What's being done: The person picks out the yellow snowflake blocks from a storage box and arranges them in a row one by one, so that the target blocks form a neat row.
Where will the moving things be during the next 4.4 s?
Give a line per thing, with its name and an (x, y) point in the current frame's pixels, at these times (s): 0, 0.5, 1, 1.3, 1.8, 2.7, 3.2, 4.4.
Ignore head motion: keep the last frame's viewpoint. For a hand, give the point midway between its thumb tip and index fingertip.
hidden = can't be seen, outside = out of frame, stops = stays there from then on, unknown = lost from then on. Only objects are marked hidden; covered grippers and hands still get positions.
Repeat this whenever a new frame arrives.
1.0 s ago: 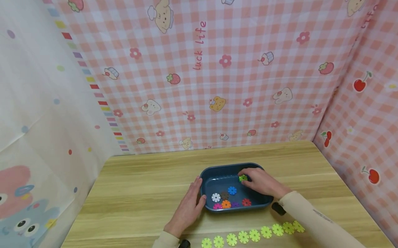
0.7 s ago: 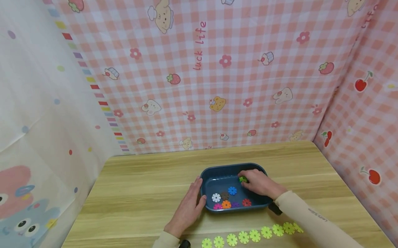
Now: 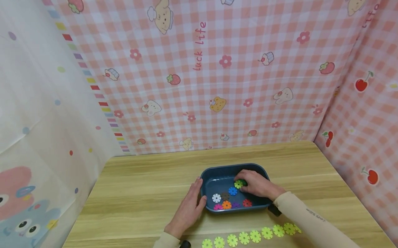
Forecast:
yellow snowflake block: (239, 184) (239, 186) (238, 184) (239, 182) (243, 182) (257, 186) (267, 193) (304, 215)
right hand: (234, 183) (235, 184) (234, 183) (235, 181) (239, 180) (251, 185) (261, 191) (296, 212)

